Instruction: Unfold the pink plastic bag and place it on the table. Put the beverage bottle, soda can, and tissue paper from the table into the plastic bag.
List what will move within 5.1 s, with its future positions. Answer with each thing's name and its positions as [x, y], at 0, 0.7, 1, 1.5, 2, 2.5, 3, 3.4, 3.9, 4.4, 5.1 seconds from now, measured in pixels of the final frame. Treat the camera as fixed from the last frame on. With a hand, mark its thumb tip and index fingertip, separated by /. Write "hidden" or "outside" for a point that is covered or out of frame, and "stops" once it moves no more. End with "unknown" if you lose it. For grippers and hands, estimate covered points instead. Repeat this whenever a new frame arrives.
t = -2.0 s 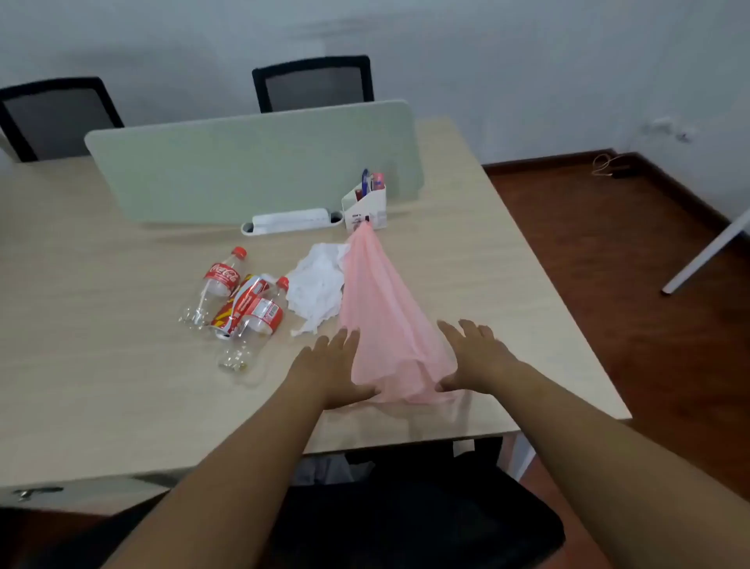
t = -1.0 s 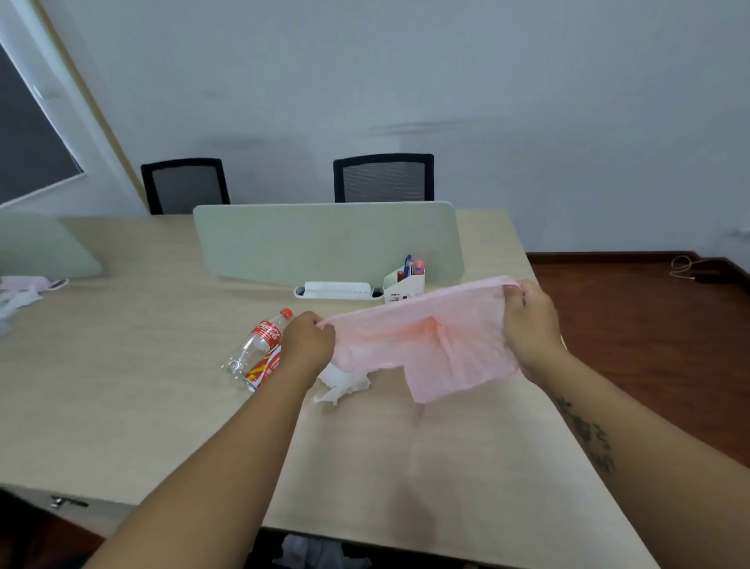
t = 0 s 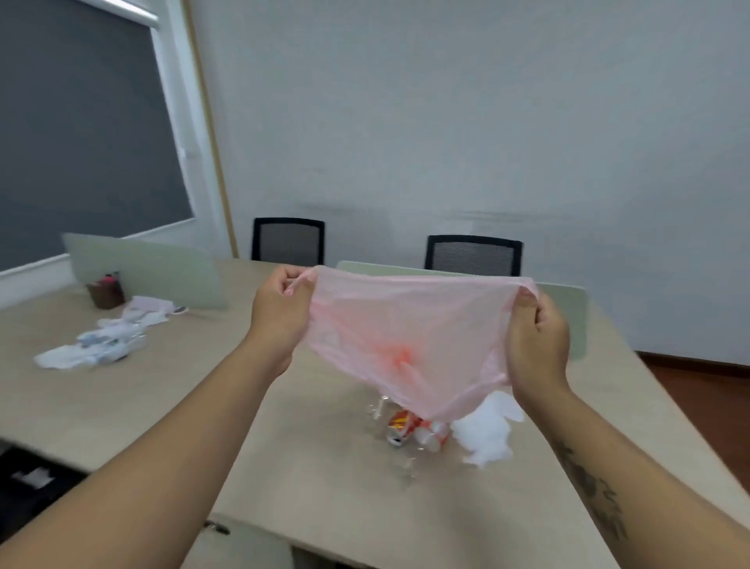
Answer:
pink plastic bag: [416, 338] [196, 418] [203, 367] [233, 316] [235, 312] [263, 331] [290, 338] [294, 331] [295, 320] [289, 317] [288, 341]
clear Coca-Cola bottle with red label: [383, 394] [383, 394] [383, 394] [383, 394] [383, 394] [383, 394] [395, 391] [351, 378] [343, 357] [313, 360] [299, 400]
red and yellow soda can: [403, 426] [403, 426] [403, 426] [403, 426] [403, 426] [403, 426] [403, 426] [403, 426] [403, 426] [403, 426] [422, 419]
left hand: [310, 269]/[314, 280] [88, 388]/[89, 381] [125, 318]/[131, 325] [183, 298]/[178, 283] [191, 279]/[198, 277] [241, 309]/[239, 297] [259, 313]/[249, 321] [278, 314]/[267, 323] [279, 315]/[271, 326] [274, 315]/[267, 324] [281, 345]/[270, 353]
right hand: [527, 289]/[505, 312] [272, 387]/[276, 391] [270, 336]/[264, 354] [303, 310]/[291, 321] [299, 325]/[294, 323] [327, 340]/[320, 348] [357, 399]/[381, 384] [343, 372]/[350, 366] [323, 353]/[333, 340] [289, 358]/[296, 335] [364, 409]/[383, 390]

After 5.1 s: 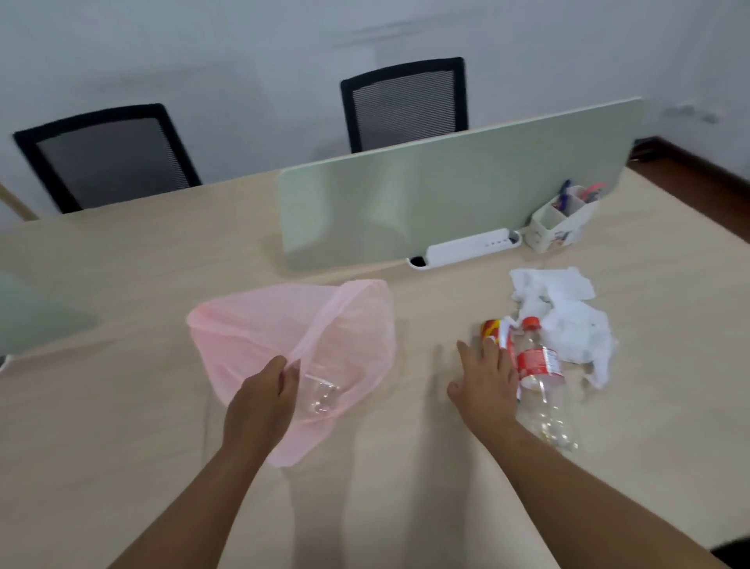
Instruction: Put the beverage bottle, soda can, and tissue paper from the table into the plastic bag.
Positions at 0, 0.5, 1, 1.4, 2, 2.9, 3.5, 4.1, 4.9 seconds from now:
pink plastic bag: [299, 352] [302, 353] [298, 351] [303, 352] [291, 354] [316, 307] [331, 319] [288, 330] [299, 340]
clear Coca-Cola bottle with red label: [544, 381] [544, 381] [544, 381] [466, 364] [343, 355] [343, 355] [343, 355] hidden hidden
red and yellow soda can: [497, 343] [397, 366] [335, 324] stops
large crumpled white tissue: [570, 317] [570, 317] [570, 317] [570, 317] [570, 317] [577, 290] [510, 322] [321, 327] [331, 363]
small white tissue scrap: hidden hidden hidden hidden hidden hidden hidden [424, 371] [358, 332]
left hand: [291, 364]/[283, 388] [282, 345]/[276, 370] [285, 356]/[279, 379] [278, 350]/[275, 370] [253, 357]/[252, 374] [373, 293]/[366, 309] [343, 287]/[337, 307] [233, 284]/[244, 310] [266, 308]/[262, 333]
right hand: [453, 381]/[463, 343] [397, 408]/[392, 364] [460, 382]/[475, 339] [463, 410]/[476, 354] [388, 374]/[396, 341] [509, 306]/[551, 274] [475, 302]/[476, 305] [280, 349]/[289, 327] [357, 342]/[353, 334]

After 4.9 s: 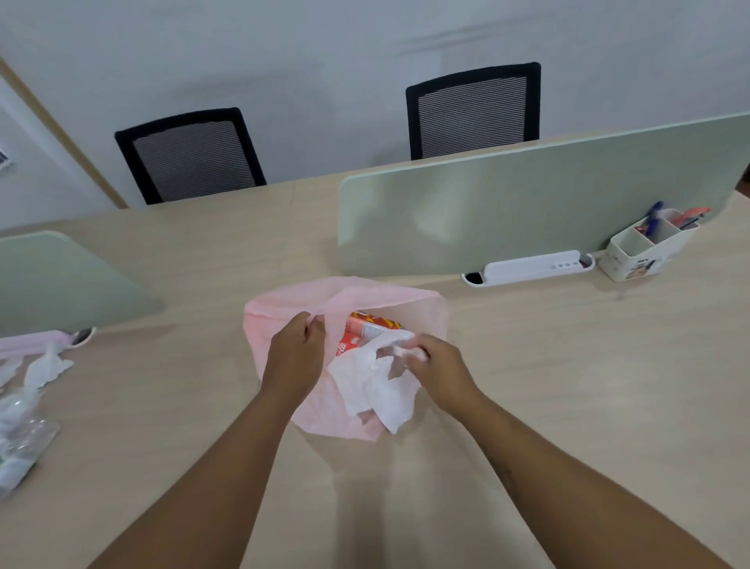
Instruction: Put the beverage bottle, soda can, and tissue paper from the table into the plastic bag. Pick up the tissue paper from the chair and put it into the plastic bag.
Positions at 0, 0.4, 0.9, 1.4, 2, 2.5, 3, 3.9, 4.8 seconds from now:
pink plastic bag: [343, 352] [334, 354] [331, 357] [304, 324] [396, 371] [423, 448] [468, 516] [527, 523] [563, 460]
red and yellow soda can: [375, 325] [375, 325] [375, 325] [352, 307] [375, 338] hidden hidden hidden hidden
large crumpled white tissue: [373, 378] [362, 375] [334, 364] [305, 352] [343, 387] hidden hidden hidden hidden
left hand: [314, 316]/[308, 341] [283, 324]/[284, 353] [254, 337]/[254, 365] [158, 266]/[144, 286] [293, 290]/[283, 312] [490, 429]/[460, 444] [646, 547]/[612, 544] outside [561, 529]/[539, 521]
right hand: [401, 360]/[398, 351] [386, 401]/[397, 371] [368, 351]/[372, 344] [432, 263]/[423, 267] [575, 352]/[575, 374] outside outside outside outside

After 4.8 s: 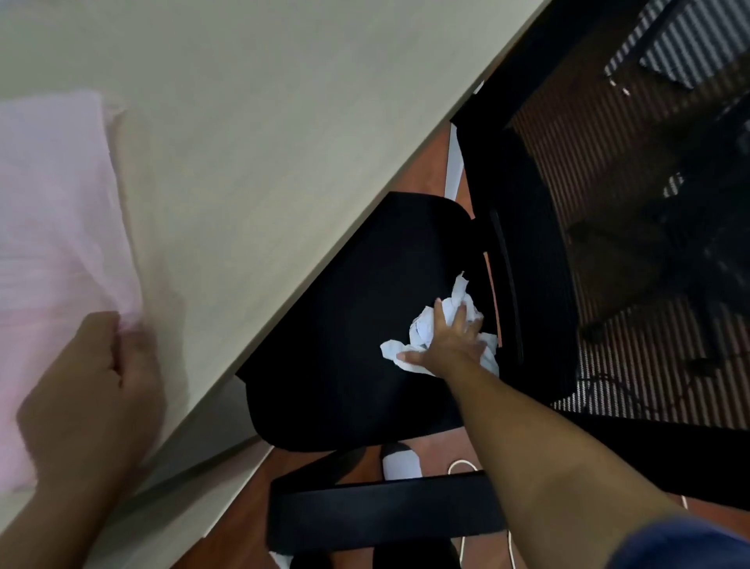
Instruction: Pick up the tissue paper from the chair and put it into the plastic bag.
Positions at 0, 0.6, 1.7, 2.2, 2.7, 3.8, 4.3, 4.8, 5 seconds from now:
pink plastic bag: [56, 252] [52, 252] hidden hidden hidden hidden hidden outside outside
black mesh office chair: [504, 305] [504, 305] [504, 305] [504, 305] [504, 305] [504, 305] [504, 305] [509, 292] [473, 299]
crumpled white tissue: [443, 332] [416, 339] hidden hidden hidden hidden hidden hidden hidden
left hand: [112, 327]/[112, 337] [117, 321]/[118, 353] unknown
right hand: [398, 354]/[441, 301] [402, 354]/[415, 345] outside unknown

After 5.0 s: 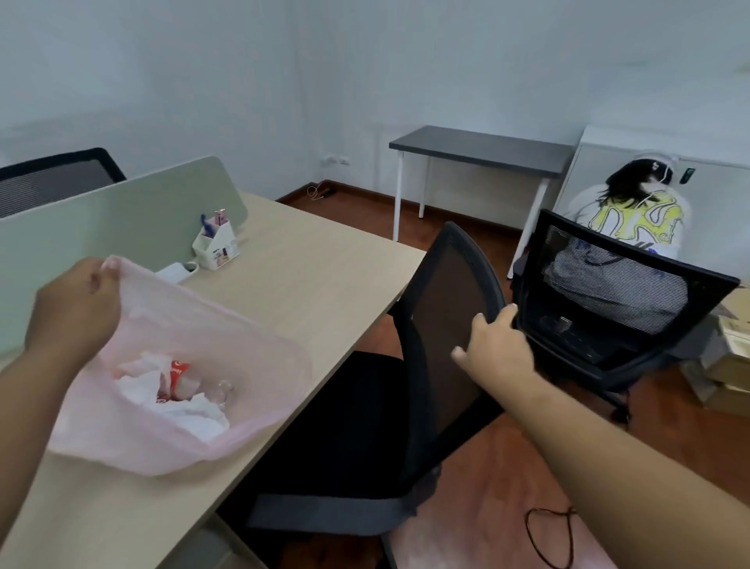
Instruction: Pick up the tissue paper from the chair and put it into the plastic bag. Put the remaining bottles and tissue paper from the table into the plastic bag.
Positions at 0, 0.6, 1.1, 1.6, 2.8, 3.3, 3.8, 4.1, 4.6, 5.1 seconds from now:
pink plastic bag: [176, 375] [148, 380] [28, 399] outside outside outside outside outside outside outside
black mesh office chair: [404, 399] [373, 376] [353, 375] hidden hidden hidden hidden hidden hidden hidden
left hand: [105, 256]/[104, 281] [67, 269]/[65, 306] outside outside unknown
right hand: [456, 349]/[484, 320] [300, 370]/[309, 395] [188, 369]/[212, 312] outside outside outside outside outside outside outside

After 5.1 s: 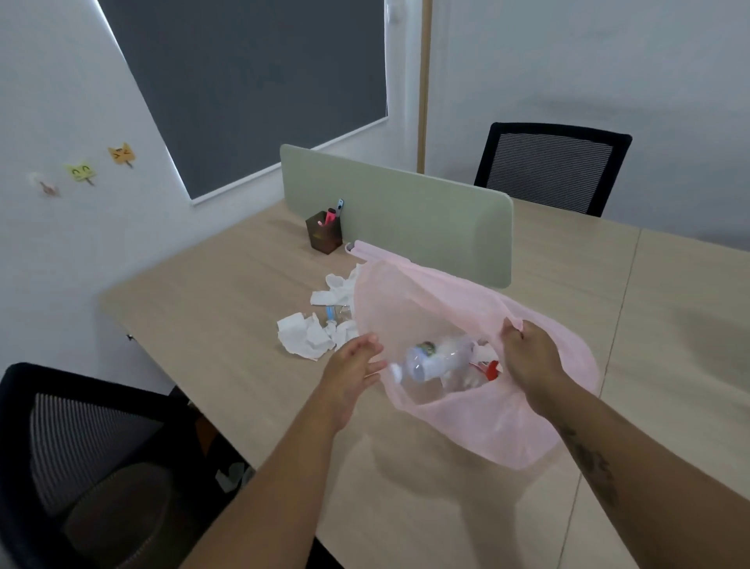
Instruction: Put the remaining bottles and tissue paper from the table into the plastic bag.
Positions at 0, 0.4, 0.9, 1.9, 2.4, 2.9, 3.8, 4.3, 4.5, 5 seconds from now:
pink plastic bag: [469, 361] [454, 360] [449, 360] [455, 363] [452, 360] [455, 358] [455, 360] [449, 354] [450, 357] [496, 373]
clear water bottle with blue cap: [339, 312] [339, 312] [339, 312] [339, 312] [339, 312] [339, 312] [364, 293] [357, 311] [329, 283] [463, 366]
crumpled white tissue: [311, 334] [315, 329] [331, 345] [433, 354] [433, 354] [433, 354] [433, 354] [433, 354] [433, 354] hidden
small white tissue scrap: hidden hidden hidden [321, 334] [358, 337] [362, 339] hidden hidden hidden hidden
left hand: [379, 340]/[380, 340] [340, 344]/[308, 318] [322, 345]/[329, 338] [327, 342]/[322, 335] [369, 338]/[371, 333] [362, 350]/[362, 347] [357, 285]/[354, 295] [341, 327]/[343, 305] [323, 308]/[309, 287] [440, 377]/[442, 339]
right hand: [514, 320]/[502, 335] [485, 304]/[472, 316] [488, 304]/[476, 318] [483, 312]/[474, 325] [482, 311]/[470, 321] [486, 306]/[474, 316] [499, 305]/[484, 314] [502, 304]/[485, 314] [501, 306]/[485, 312] [530, 342]/[507, 344]

